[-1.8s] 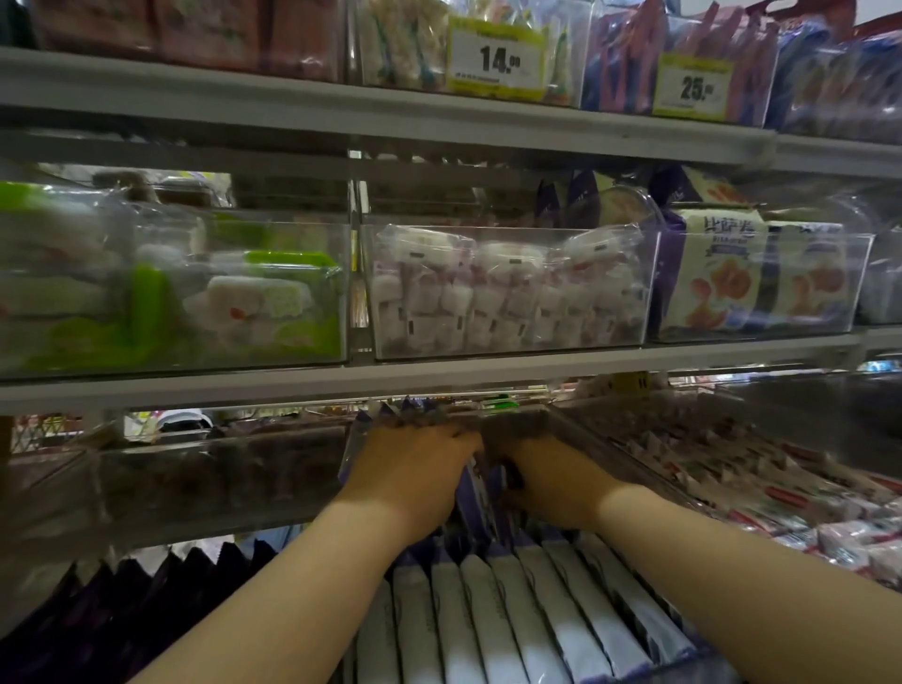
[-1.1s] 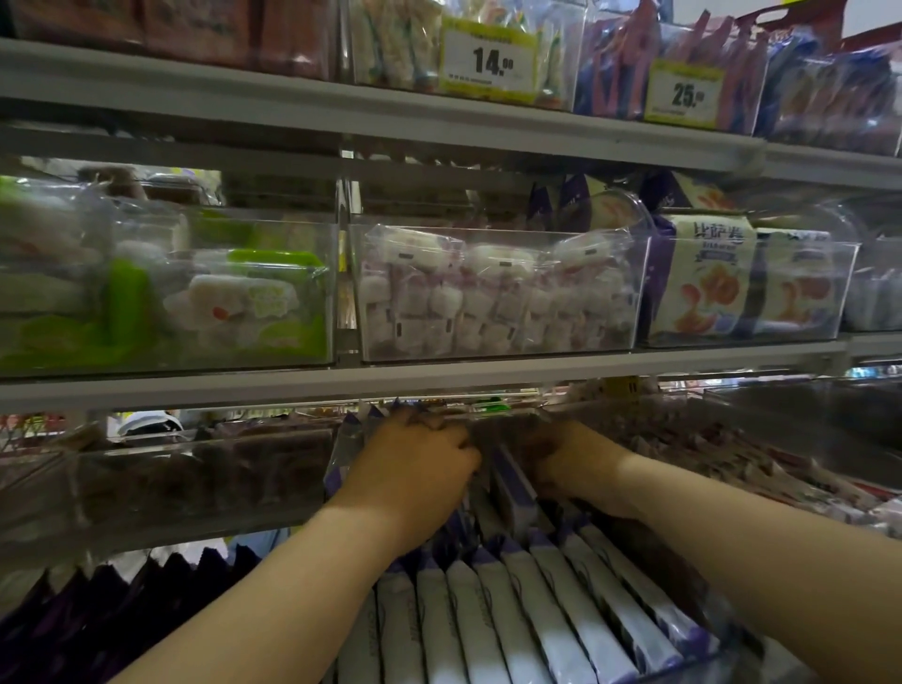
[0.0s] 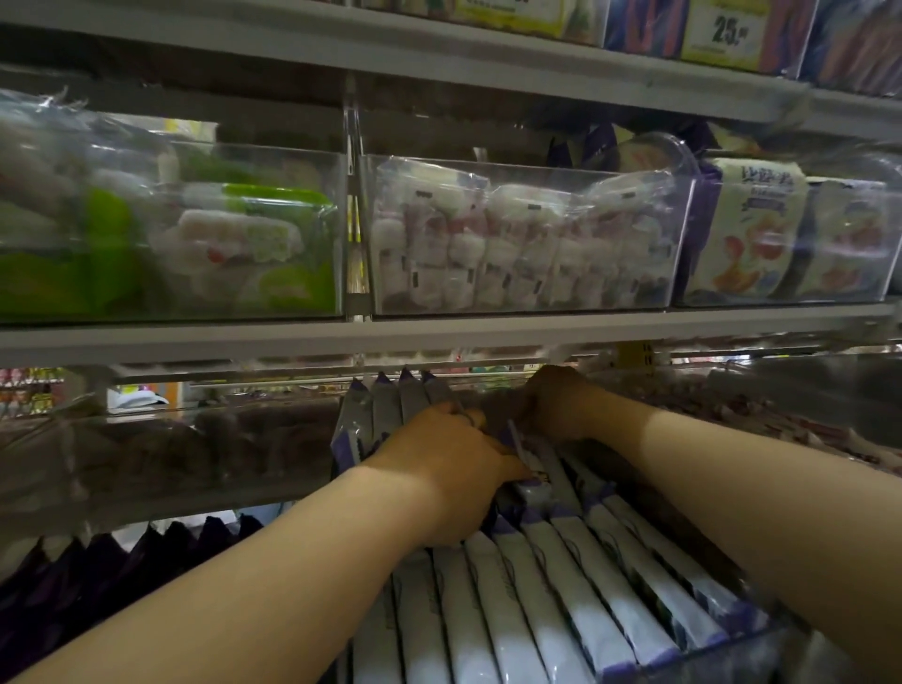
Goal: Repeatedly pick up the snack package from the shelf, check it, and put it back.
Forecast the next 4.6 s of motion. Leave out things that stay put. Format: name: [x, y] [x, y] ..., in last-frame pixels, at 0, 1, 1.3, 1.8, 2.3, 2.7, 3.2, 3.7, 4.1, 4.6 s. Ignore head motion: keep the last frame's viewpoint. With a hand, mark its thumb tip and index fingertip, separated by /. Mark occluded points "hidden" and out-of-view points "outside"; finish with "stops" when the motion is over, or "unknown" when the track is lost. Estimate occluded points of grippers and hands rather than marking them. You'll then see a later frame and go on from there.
purple and white seaweed roll snack packet: hidden [800, 655] outside hidden hidden hidden hidden hidden outside outside
left hand: [495, 475]/[550, 452] [725, 494]/[683, 475] outside unknown
right hand: [515, 414]/[521, 412] outside outside unknown

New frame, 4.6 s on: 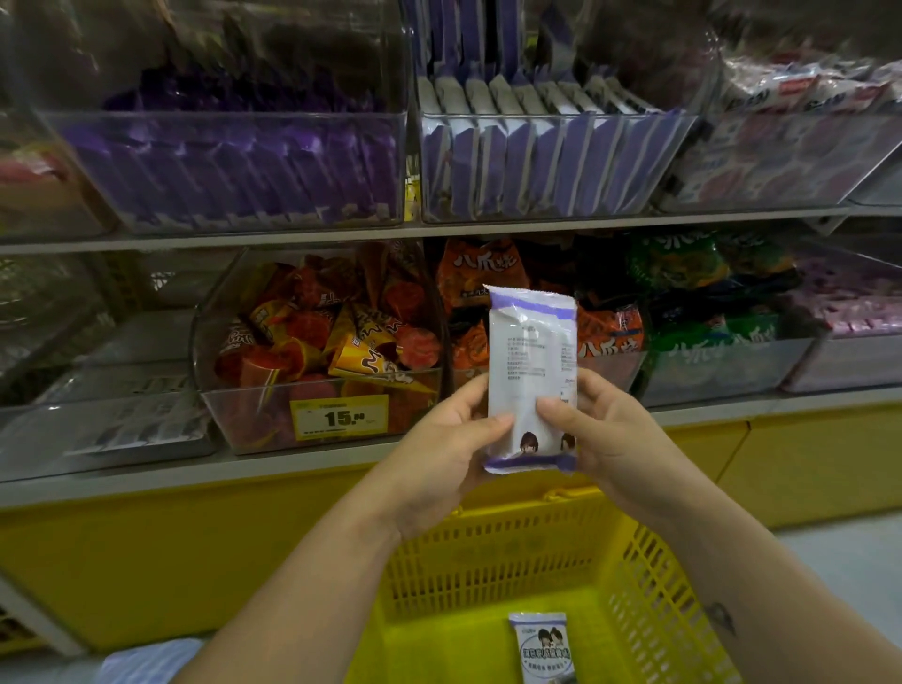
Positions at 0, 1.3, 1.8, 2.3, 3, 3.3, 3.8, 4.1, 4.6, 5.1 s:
purple and white seaweed roll snack packet: [531, 379] [482, 361] [474, 357] [517, 383] [514, 387] [525, 371] [537, 160] outside outside [540, 43]
left hand: [512, 414]/[526, 366] [496, 361]/[442, 315] [465, 344]/[431, 306] [509, 401]/[501, 339] [489, 389]/[462, 342] [482, 362]/[472, 343] [518, 132]/[532, 118] outside outside [522, 0]/outside
right hand: [540, 404]/[531, 365] [513, 446]/[519, 382] [535, 407]/[514, 380] [520, 361]/[500, 350] [520, 390]/[499, 353] [553, 356]/[519, 326] [555, 269]/[554, 158] [600, 54]/outside outside [537, 34]/[547, 3]

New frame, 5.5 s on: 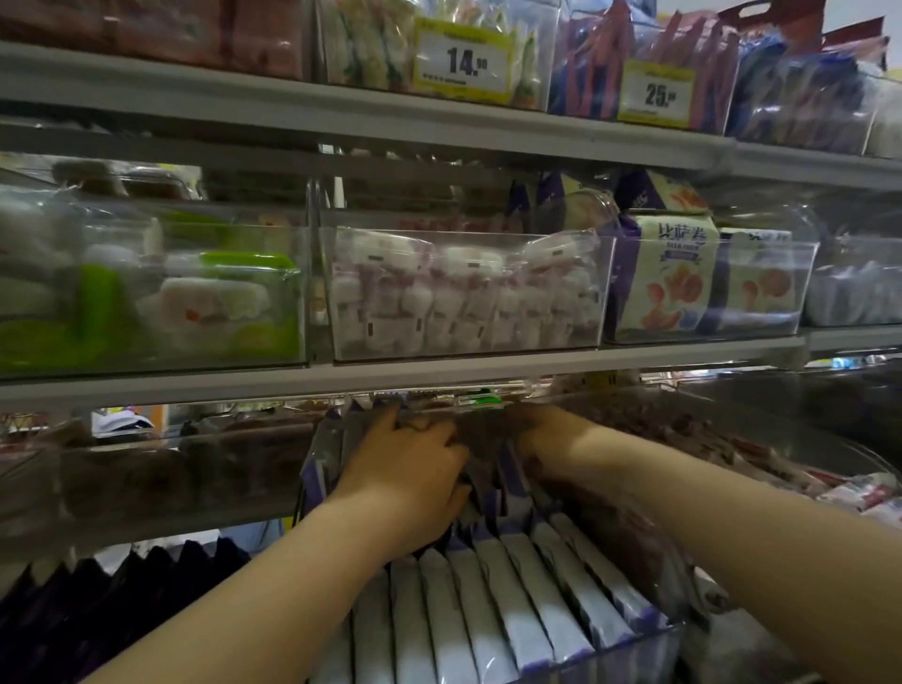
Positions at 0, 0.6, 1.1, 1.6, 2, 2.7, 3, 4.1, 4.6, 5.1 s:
purple and white seaweed roll snack packet: hidden hidden hidden [519, 441] [596, 506] outside outside outside outside outside
left hand: [469, 474]/[467, 445] [509, 501]/[472, 475] [502, 505]/[483, 479] [499, 501]/[488, 453] [526, 498]/[491, 435] outside outside outside outside outside
right hand: [519, 442]/[485, 441] [510, 472]/[503, 455] [513, 487]/[513, 476] [535, 423]/[530, 399] [665, 517]/[654, 469] outside outside outside outside outside

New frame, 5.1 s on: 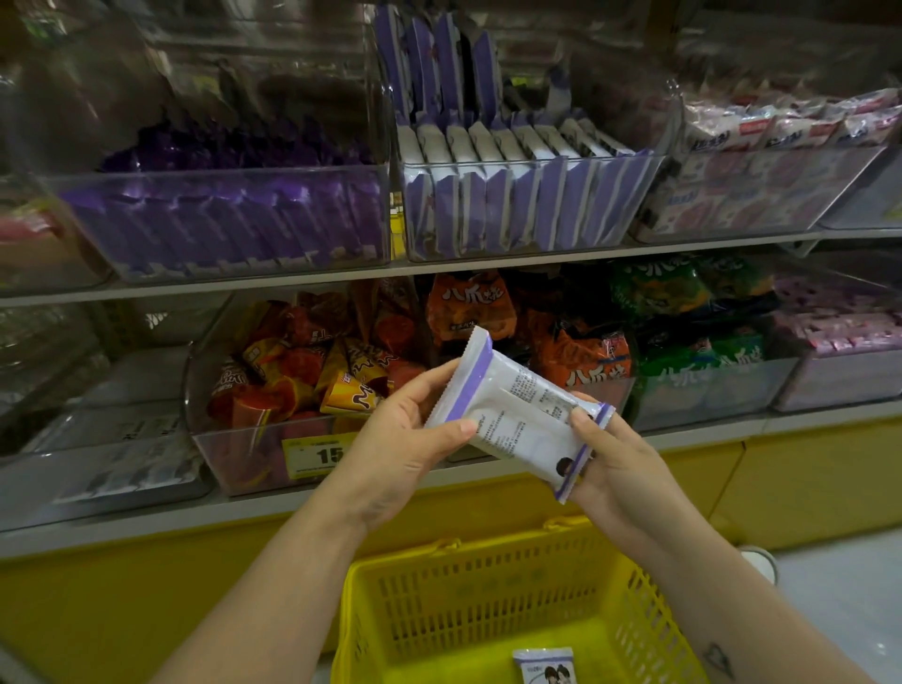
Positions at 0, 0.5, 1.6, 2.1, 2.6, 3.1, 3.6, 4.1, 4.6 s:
purple and white seaweed roll snack packet: [520, 415] [504, 424] [490, 396] [509, 313] [593, 96] [553, 17] [530, 57] [552, 70] [529, 74]
left hand: [483, 426]/[477, 363] [437, 377]/[431, 347] [456, 385]/[465, 372] [514, 353]/[453, 253] [676, 159]/outside [564, 53]/outside [538, 65]/[547, 33] [561, 64]/[560, 42] [542, 62]/[535, 36]
right hand: [565, 412]/[545, 395] [550, 408]/[462, 428] [512, 420]/[482, 390] [544, 326]/[568, 254] [607, 125]/[567, 127] [587, 39]/[573, 50] [531, 60]/[527, 57] [576, 34]/[568, 37] [572, 31]/[554, 28]

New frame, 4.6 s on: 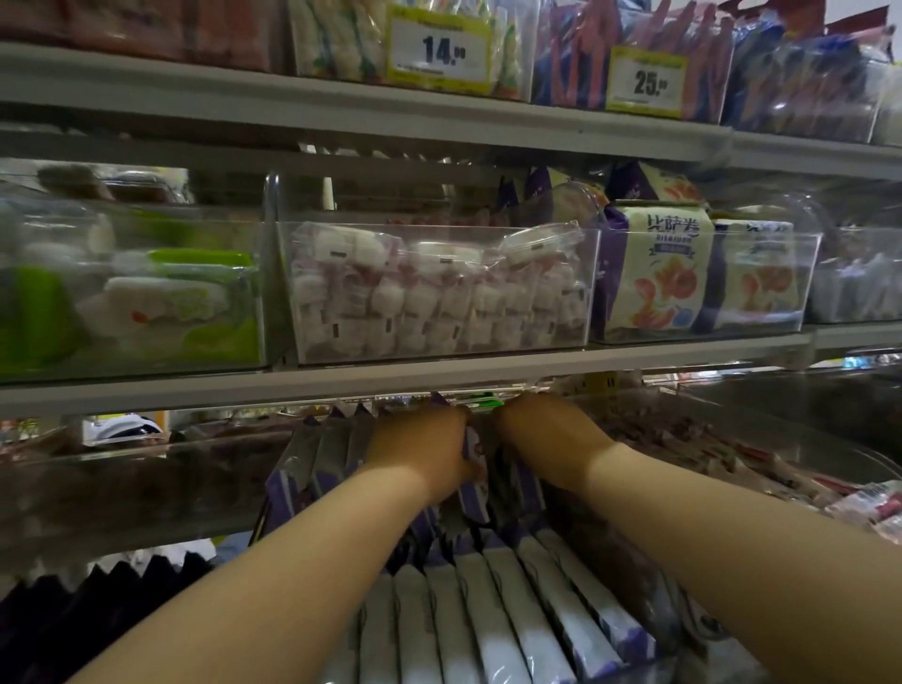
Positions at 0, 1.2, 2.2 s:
left hand: [483, 464]/[472, 431] [500, 504]/[507, 490] [504, 522]/[498, 496]
right hand: [511, 423]/[493, 415] [525, 454]/[507, 448] [569, 535]/[557, 532]

